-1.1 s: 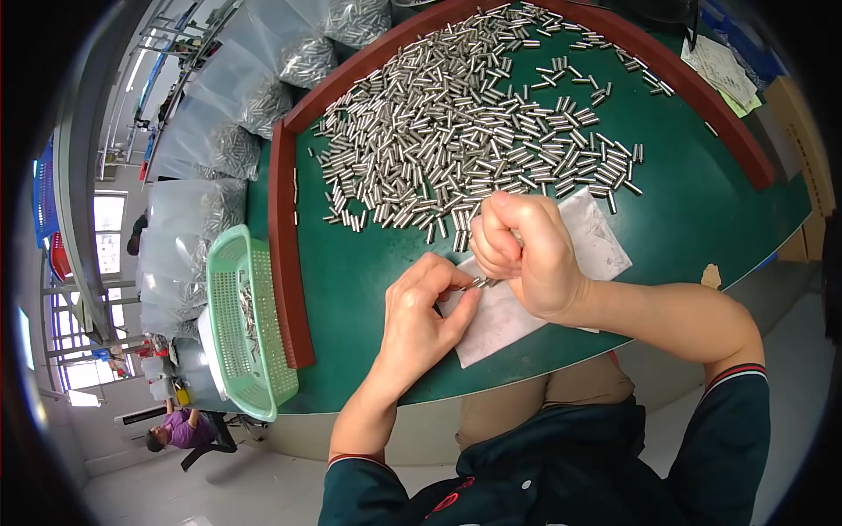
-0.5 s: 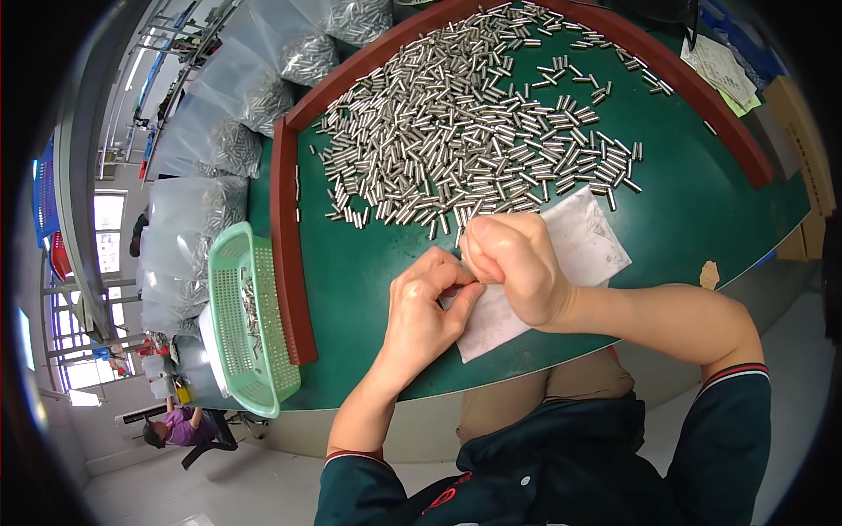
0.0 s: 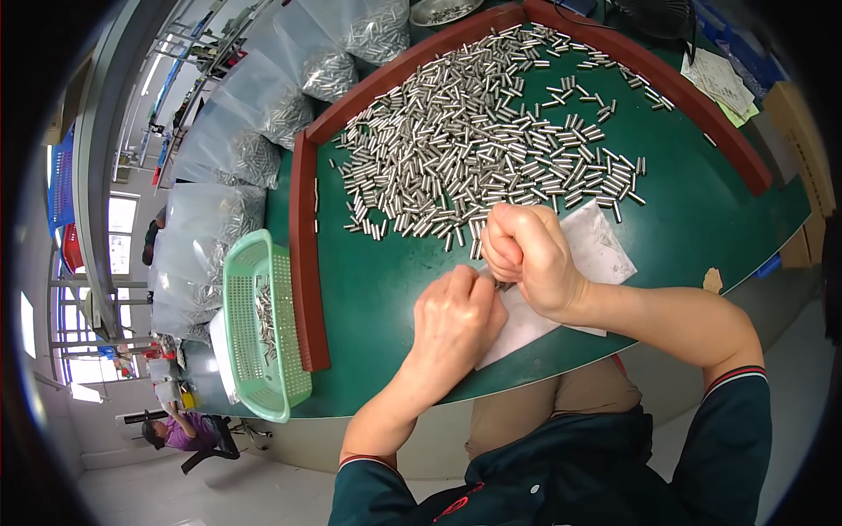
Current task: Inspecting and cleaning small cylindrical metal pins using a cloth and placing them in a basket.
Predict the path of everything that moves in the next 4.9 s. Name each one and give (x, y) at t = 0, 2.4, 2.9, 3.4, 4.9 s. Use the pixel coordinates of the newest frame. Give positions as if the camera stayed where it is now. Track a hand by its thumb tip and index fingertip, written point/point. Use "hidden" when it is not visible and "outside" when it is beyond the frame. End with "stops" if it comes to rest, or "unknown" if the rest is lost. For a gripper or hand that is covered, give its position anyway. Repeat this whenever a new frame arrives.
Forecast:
left hand: (483, 296)/(482, 290) (426, 247)/(437, 239) (421, 241)/(437, 238) (410, 238)/(431, 240) (426, 243)/(435, 250)
right hand: (496, 206)/(519, 256) (504, 196)/(528, 241) stops

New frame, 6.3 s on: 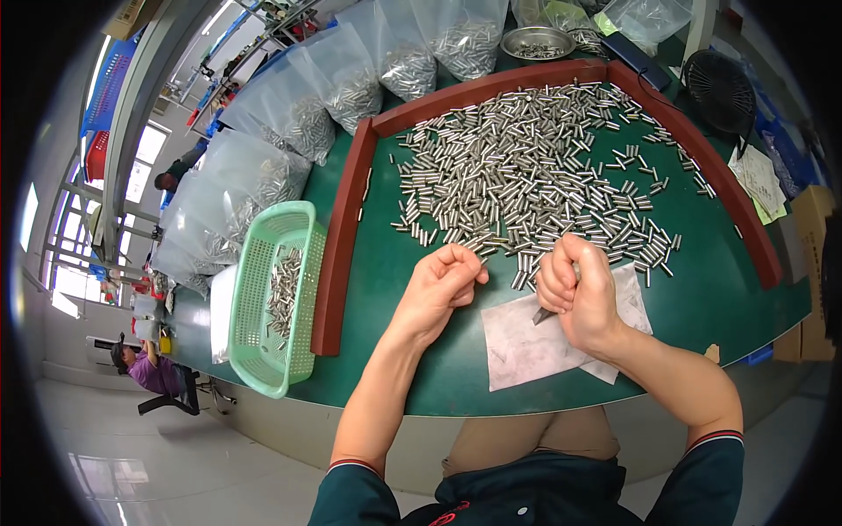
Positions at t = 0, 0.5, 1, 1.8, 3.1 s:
small bunch of metal pins: (482, 263) (475, 263) (467, 267) (445, 273) (469, 271)

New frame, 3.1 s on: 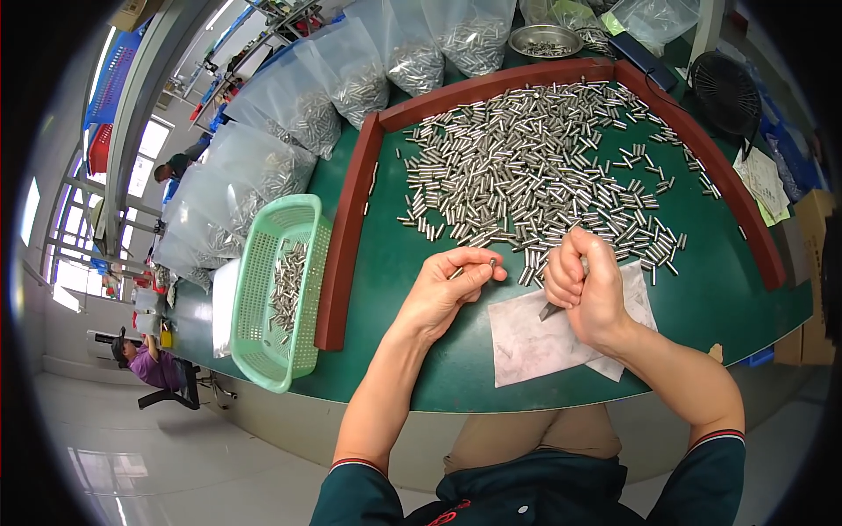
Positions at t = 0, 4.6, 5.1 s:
small bunch of metal pins: (476, 267) (478, 262) (532, 319)
left hand: (485, 270)/(494, 258) (471, 255)/(485, 258) (529, 324)/(517, 318)

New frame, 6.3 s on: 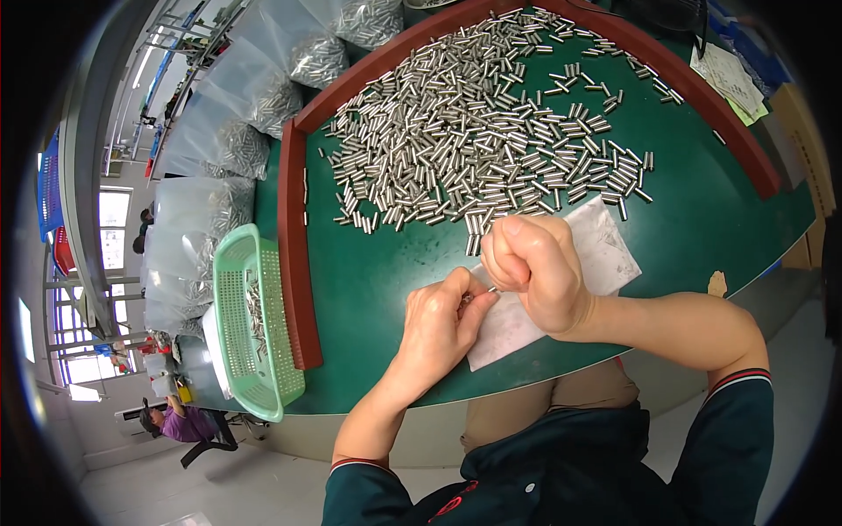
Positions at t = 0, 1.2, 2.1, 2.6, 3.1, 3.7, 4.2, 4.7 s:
small bunch of metal pins: (487, 292) (393, 251) (490, 286) (489, 288) (486, 287) (427, 255) (391, 254) (415, 257)
left hand: (487, 296)/(472, 299) (409, 224)/(421, 236) (480, 296)/(469, 299) (481, 296)/(470, 299) (484, 293)/(473, 296) (418, 250)/(431, 246) (414, 224)/(411, 225) (437, 246)/(434, 242)
right hand: (505, 227)/(525, 273) (505, 201)/(529, 251) (515, 205)/(534, 257) (514, 206)/(533, 258) (492, 240)/(514, 278) (506, 208)/(530, 259) unknown

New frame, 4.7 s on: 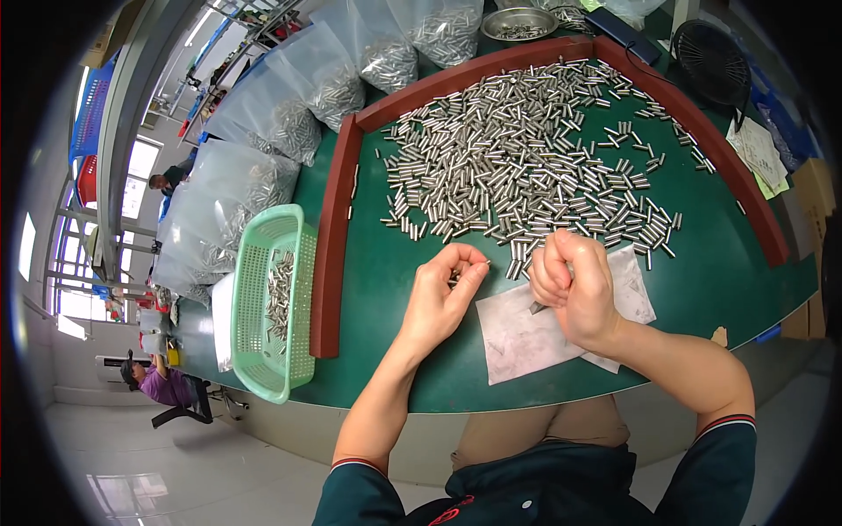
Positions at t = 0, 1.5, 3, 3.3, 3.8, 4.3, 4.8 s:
small bunch of metal pins: (457, 274) (432, 247) (518, 312) stops
left hand: (479, 267)/(476, 263) (444, 242)/(434, 242) (512, 318)/(501, 315) stops

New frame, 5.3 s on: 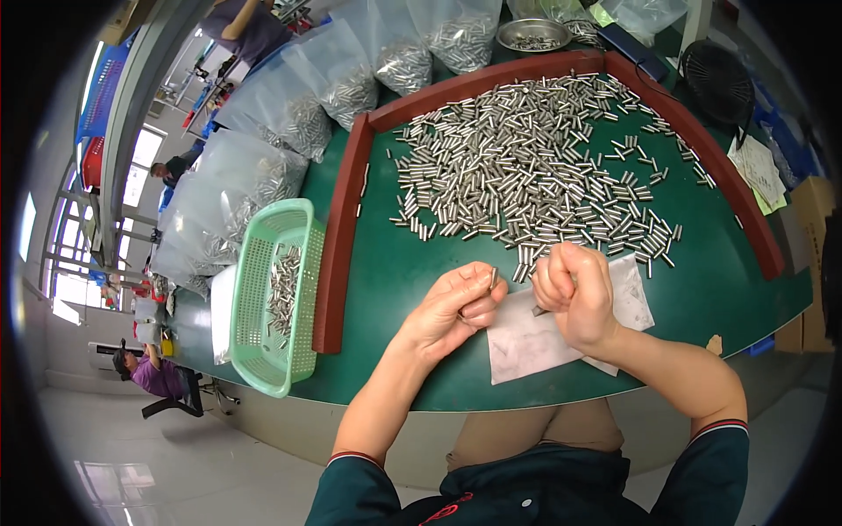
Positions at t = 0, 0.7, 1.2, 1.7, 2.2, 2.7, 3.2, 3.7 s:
small bunch of metal pins: (492, 279) (351, 273) (282, 271) hidden hidden hidden hidden hidden
small bunch of metal pins: (418, 226) (418, 226) (418, 226) (420, 230) (471, 264) (483, 259) (492, 268) (484, 261)
left hand: (483, 272)/(488, 282) (410, 249)/(426, 251) (276, 272)/(267, 261) (410, 239)/(421, 228) (463, 270)/(466, 261) (472, 263)/(472, 254) (487, 275)/(492, 265) (478, 262)/(489, 258)

